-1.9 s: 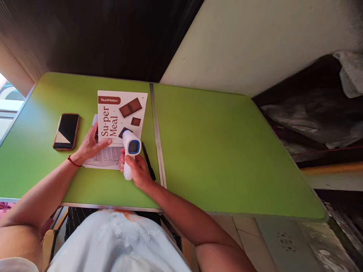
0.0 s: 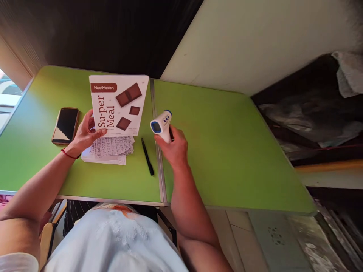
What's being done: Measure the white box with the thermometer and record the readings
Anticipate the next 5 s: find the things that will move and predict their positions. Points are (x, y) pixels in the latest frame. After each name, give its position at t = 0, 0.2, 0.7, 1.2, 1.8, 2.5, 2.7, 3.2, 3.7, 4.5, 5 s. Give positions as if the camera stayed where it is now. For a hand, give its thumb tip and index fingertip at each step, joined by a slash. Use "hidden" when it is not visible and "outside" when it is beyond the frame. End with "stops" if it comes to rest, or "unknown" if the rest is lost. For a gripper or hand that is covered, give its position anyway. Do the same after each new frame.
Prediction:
white Super Meal box: (117, 105) (114, 103) (112, 102) (111, 97) stops
white and blue infrared thermometer: (163, 128) (162, 134) (163, 133) (166, 135) stops
black pen: (147, 156) (147, 156) (147, 156) (150, 154) (166, 148) (156, 150) (154, 150) stops
left hand: (106, 132)/(101, 111) (104, 131)/(92, 106) (103, 128)/(91, 112) (92, 120)/(86, 125) (130, 158)/(133, 145) (133, 166)/(134, 150) stops
right hand: (153, 135)/(161, 129) (157, 140)/(164, 133) (159, 138)/(165, 134) (146, 149)/(143, 141) (157, 137)/(145, 136) (135, 145)/(138, 149) stops

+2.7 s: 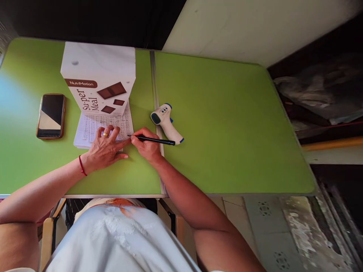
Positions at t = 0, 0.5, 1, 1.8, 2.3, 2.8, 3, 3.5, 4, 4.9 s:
black pen: (152, 140) (151, 140) (151, 139) (151, 139) (151, 140) (154, 139) (153, 139) (154, 139) (157, 141) (140, 145)
right hand: (130, 136)/(133, 139) (130, 137)/(133, 140) (131, 136)/(133, 139) (131, 135)/(134, 139) (132, 136)/(134, 139) (133, 135)/(136, 138) (133, 135)/(136, 138) (134, 135)/(136, 138) (137, 131)/(137, 133) (137, 137)/(128, 140)

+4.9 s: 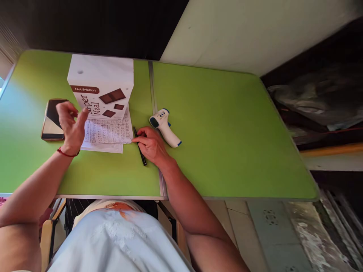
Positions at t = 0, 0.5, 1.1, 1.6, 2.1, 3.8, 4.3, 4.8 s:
white Super Meal box: (102, 87) (107, 96) (113, 106) (114, 105) (115, 107) hidden (117, 108) (117, 109)
white and blue infrared thermometer: (164, 127) (164, 127) (164, 127) (161, 118) (126, 145) (122, 148) stops
right hand: (137, 141)/(129, 144) (138, 140)/(128, 142) (140, 139)/(130, 140) (153, 127)/(156, 123) (117, 151)/(117, 142) (113, 158)/(113, 152) (113, 159)/(114, 155) (113, 159)/(113, 152)

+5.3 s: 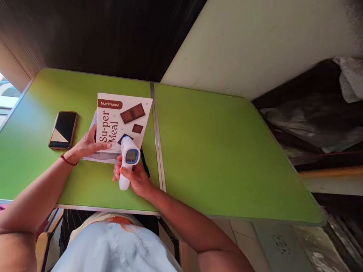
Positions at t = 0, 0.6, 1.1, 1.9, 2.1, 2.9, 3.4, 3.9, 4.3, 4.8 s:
white Super Meal box: (122, 122) (122, 123) (125, 122) (109, 100) stops
white and blue infrared thermometer: (128, 160) (180, 132) (171, 138) (173, 142) stops
black pen: (145, 163) (145, 163) (145, 163) (147, 159) (147, 157) (156, 154) (151, 154) stops
left hand: (111, 148)/(109, 129) (111, 146)/(109, 127) (110, 141)/(109, 128) (101, 122)/(89, 111) (95, 120)/(82, 113) (132, 173)/(135, 155) stops
right hand: (118, 169)/(117, 162) (163, 138)/(168, 135) (165, 144)/(172, 141) (144, 151)/(144, 144) (147, 149)/(145, 141) (137, 150)/(137, 148) (134, 152)/(136, 155) stops

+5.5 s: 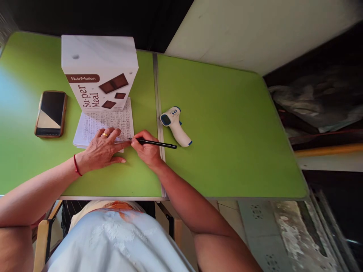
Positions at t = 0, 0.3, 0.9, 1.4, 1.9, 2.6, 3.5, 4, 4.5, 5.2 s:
white Super Meal box: (100, 73) (100, 73) (100, 73) (100, 73) (100, 73) (100, 73) (100, 73) (99, 75) (108, 87) (120, 104)
white and blue infrared thermometer: (175, 125) (175, 125) (175, 125) (175, 125) (175, 125) (175, 125) (175, 125) (172, 124) (171, 114) (133, 145)
black pen: (153, 143) (154, 142) (153, 142) (155, 142) (157, 142) (155, 142) (143, 139) (138, 142) (138, 142) hidden
left hand: (128, 162)/(131, 142) (128, 163)/(131, 142) (128, 162)/(130, 142) (127, 162)/(131, 142) (127, 162)/(131, 142) (127, 162)/(131, 142) (113, 131)/(109, 136) (97, 105)/(85, 84) unknown
right hand: (132, 139)/(134, 141) (132, 139)/(134, 141) (132, 139)/(134, 141) (133, 138)/(136, 141) (134, 138)/(137, 141) (133, 138)/(136, 141) (147, 133)/(137, 126) (158, 127)/(162, 115) (158, 124)/(165, 120) (125, 151)/(124, 149)

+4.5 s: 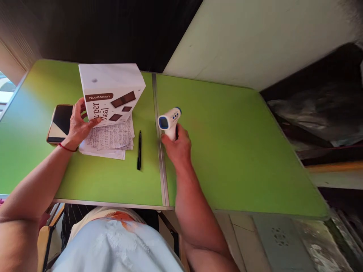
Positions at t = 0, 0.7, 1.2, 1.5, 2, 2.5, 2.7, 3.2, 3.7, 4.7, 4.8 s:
white Super Meal box: (113, 101) (123, 115) (123, 115) (123, 115) (123, 116) (123, 115) (122, 114) (121, 114) (120, 113) (96, 89) (100, 91)
white and blue infrared thermometer: (170, 125) (133, 151) (134, 152) (133, 152) (133, 152) (133, 152) (134, 151) (133, 152) (151, 145) (167, 125) (169, 127)
right hand: (159, 134)/(167, 131) (127, 157)/(126, 157) (125, 158)/(124, 159) (125, 158)/(124, 160) (125, 158)/(124, 159) (125, 157)/(125, 160) (125, 157)/(125, 159) (125, 157)/(125, 159) (139, 151)/(137, 151) (159, 131)/(172, 125) (162, 131)/(172, 127)

